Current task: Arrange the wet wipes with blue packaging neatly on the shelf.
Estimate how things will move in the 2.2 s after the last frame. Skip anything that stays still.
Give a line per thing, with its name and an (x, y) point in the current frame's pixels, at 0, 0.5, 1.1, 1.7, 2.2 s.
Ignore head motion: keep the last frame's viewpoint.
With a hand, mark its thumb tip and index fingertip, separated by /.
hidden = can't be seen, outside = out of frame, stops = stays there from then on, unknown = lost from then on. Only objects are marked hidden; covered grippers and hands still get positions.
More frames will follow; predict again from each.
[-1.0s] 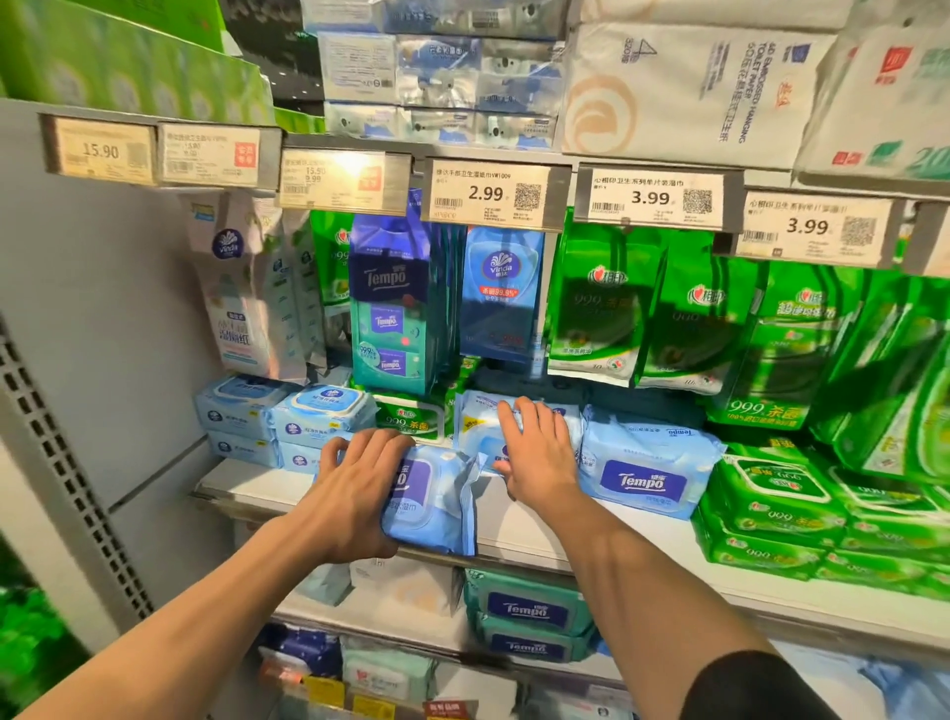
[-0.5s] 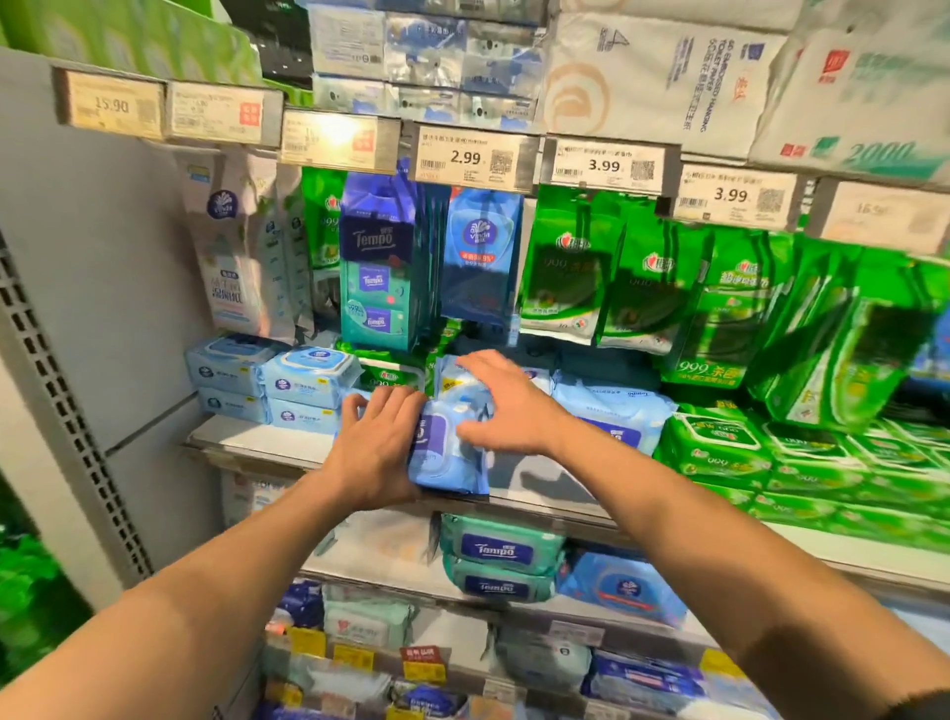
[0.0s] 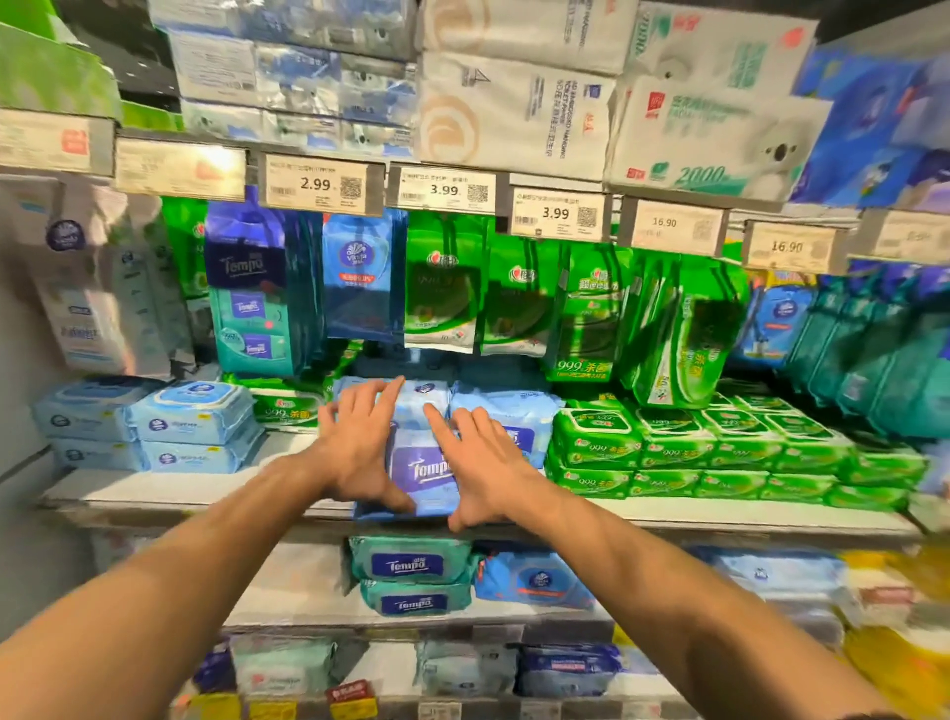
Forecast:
light blue Tempo wet wipes pack: (423, 472) (496, 463) stops
left hand: (418, 506)/(395, 375) (325, 486)/(301, 408) (388, 489)/(378, 430) (391, 487)/(380, 438) (389, 494)/(380, 445)
right hand: (448, 523)/(432, 403) (518, 516)/(514, 434) (488, 483)/(469, 417) (520, 493)/(495, 424) (528, 500)/(505, 425)

